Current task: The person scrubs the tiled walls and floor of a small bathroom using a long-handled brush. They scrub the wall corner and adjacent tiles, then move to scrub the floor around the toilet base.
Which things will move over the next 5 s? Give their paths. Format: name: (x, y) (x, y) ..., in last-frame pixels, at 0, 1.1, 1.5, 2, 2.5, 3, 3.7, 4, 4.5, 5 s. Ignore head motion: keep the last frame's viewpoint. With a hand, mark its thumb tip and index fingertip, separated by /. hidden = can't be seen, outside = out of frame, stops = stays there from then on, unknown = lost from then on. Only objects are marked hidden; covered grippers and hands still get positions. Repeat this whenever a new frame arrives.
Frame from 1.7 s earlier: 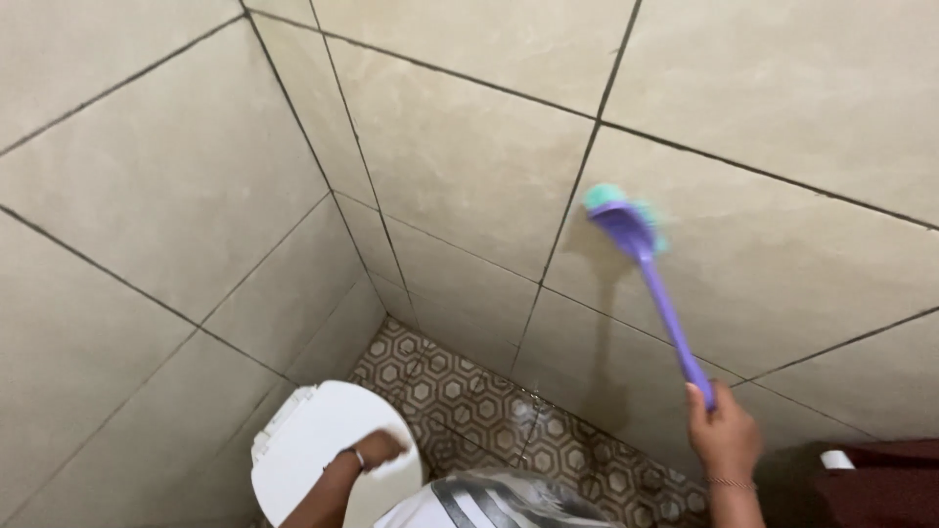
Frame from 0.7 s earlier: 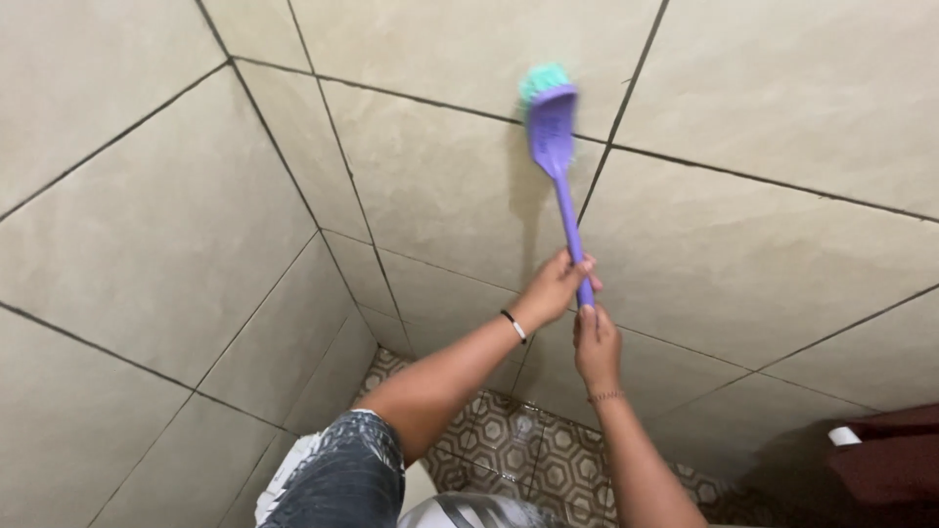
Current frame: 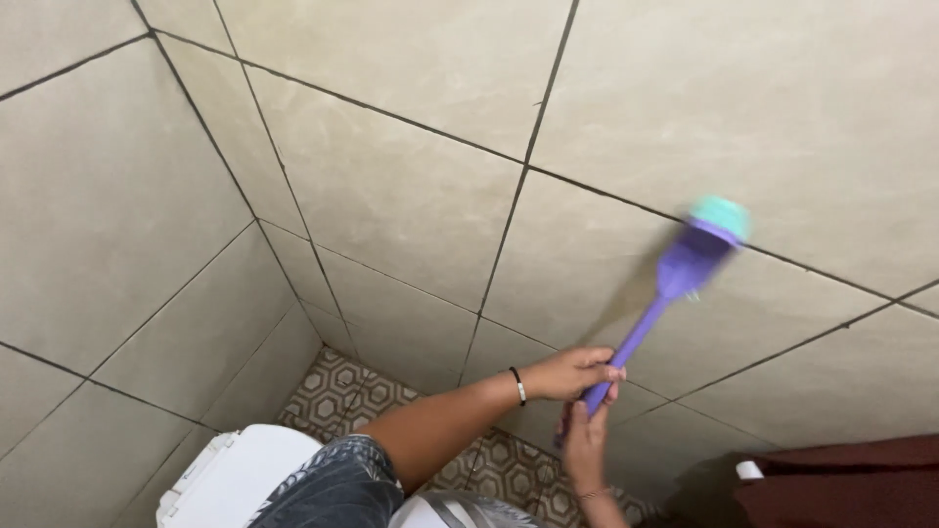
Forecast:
purple long-handled scrub brush: (657, 308) (533, 247) (475, 277) (427, 312) (393, 286) (365, 257) (430, 307) (521, 294) (553, 279) (543, 322)
left hand: (619, 373)/(622, 381) (555, 294)/(561, 290) (499, 310)/(498, 313) (445, 325)/(441, 333) (417, 301)/(413, 308) (388, 270)/(386, 281) (455, 328)/(449, 330) (524, 329)/(524, 318) (557, 318)/(559, 307) (566, 358)/(562, 349)
right hand: (582, 403)/(599, 382) (558, 372)/(551, 373) (515, 388)/(515, 382) (454, 397)/(457, 411) (425, 372)/(432, 378) (407, 347)/(410, 349) (447, 396)/(453, 403) (500, 380)/(503, 374) (528, 371)/(529, 374) (542, 413)/(556, 430)

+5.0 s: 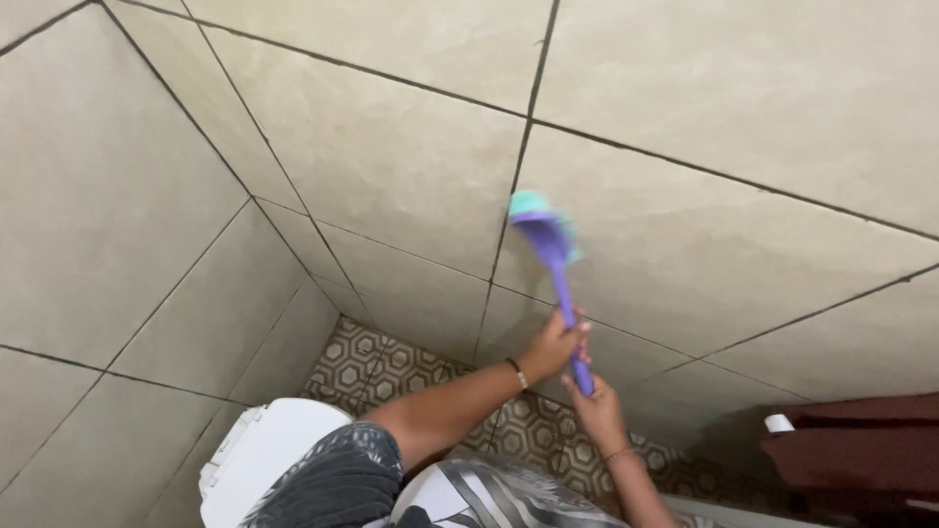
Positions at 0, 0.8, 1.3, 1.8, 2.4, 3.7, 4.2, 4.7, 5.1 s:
purple long-handled scrub brush: (562, 287) (643, 305) (593, 269) (544, 269) (512, 294) (410, 381) (384, 387) (397, 404) (440, 377)
left hand: (587, 325)/(583, 316) (653, 351)/(646, 340) (576, 353)/(566, 335) (417, 457)/(404, 453) outside (390, 487)/(382, 481) (391, 481)/(385, 475) (421, 468)/(416, 460) (437, 477)/(435, 464)
right hand: (565, 379)/(579, 395) (605, 393)/(607, 406) (603, 354)/(618, 363) (583, 348)/(600, 351) (545, 360)/(567, 361) (442, 396)/(437, 387) (412, 396)/(417, 391) (427, 401)/(419, 396) (474, 396)/(461, 386)

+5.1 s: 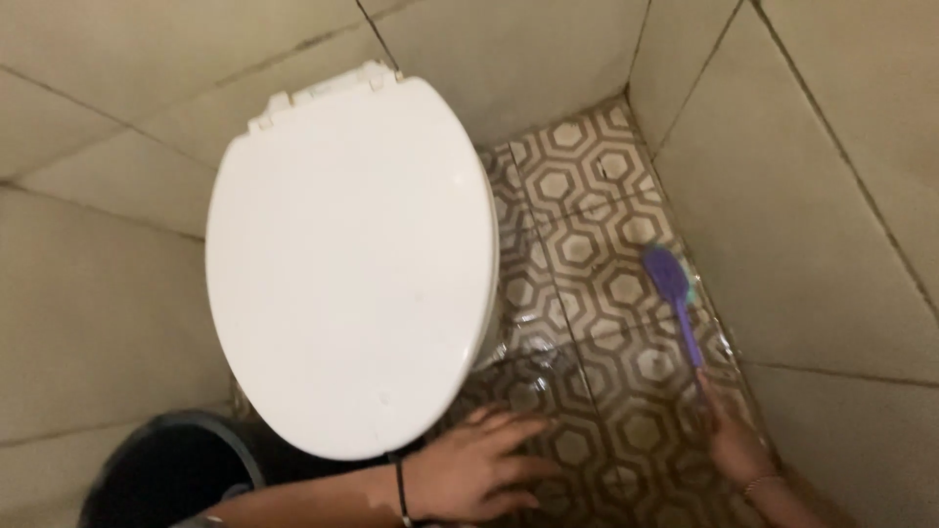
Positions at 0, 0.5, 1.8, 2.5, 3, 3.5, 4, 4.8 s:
purple long-handled scrub brush: (682, 312) (654, 218) (634, 351) (703, 292) (641, 258) (628, 258) (645, 258) (697, 272)
left hand: (535, 496)/(554, 464) (539, 468)/(554, 432) (535, 456)/(550, 419) (528, 451)/(543, 413) (520, 439)/(531, 402) (519, 437)/(525, 403) stops
right hand: (705, 400)/(700, 362) (671, 279)/(669, 244) (704, 404)/(713, 406) (730, 358)/(733, 371) (654, 326)/(660, 322) (654, 328)/(660, 328) (666, 319)/(679, 318) (721, 335)/(723, 358)

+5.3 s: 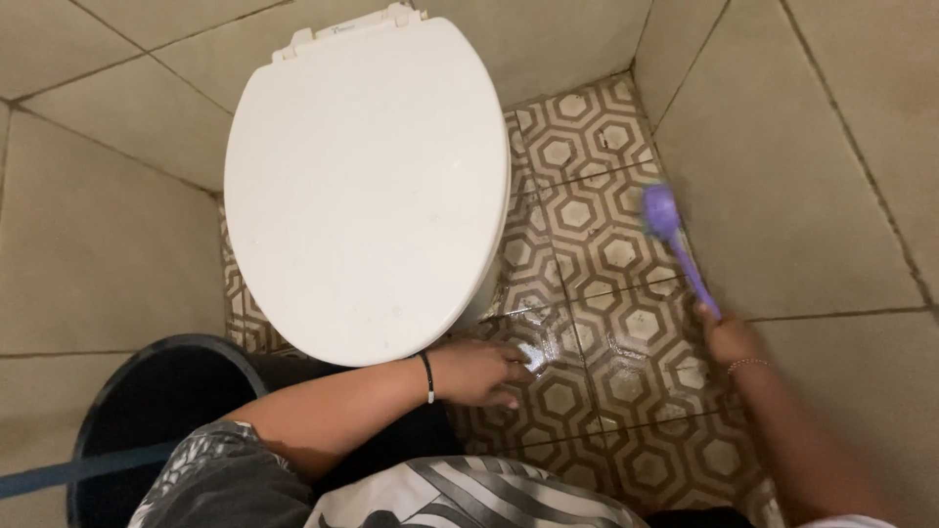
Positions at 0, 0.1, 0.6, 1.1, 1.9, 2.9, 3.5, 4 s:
purple long-handled scrub brush: (679, 251) (651, 266) (600, 275) (590, 284) (682, 231) (666, 209) (646, 232) (614, 300)
left hand: (517, 405)/(530, 377) (534, 396)/(552, 367) (533, 379)/(543, 357) (488, 316)/(490, 307) (478, 311)/(494, 304) (482, 316)/(494, 305) (484, 321)/(498, 309) (479, 313)/(498, 306)
right hand: (689, 310)/(706, 333) (671, 334)/(681, 340) (647, 329)/(661, 335) (641, 322)/(654, 326) (692, 287)/(701, 302) (667, 263)/(665, 274) (647, 294)/(655, 296) (660, 359)/(676, 386)

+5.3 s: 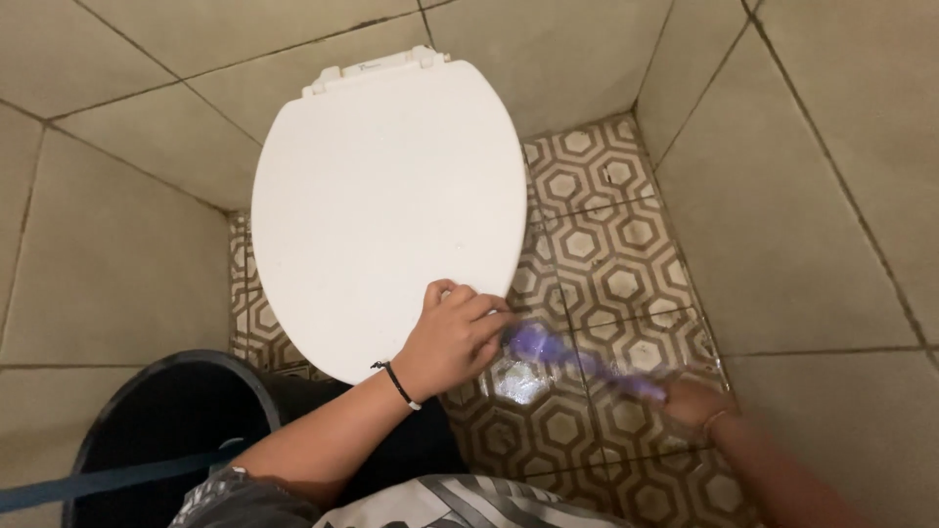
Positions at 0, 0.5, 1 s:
purple long-handled scrub brush: (582, 362) (582, 339) (563, 326)
right hand: (641, 395)/(657, 399) (637, 371)/(658, 379) (616, 356)/(635, 366)

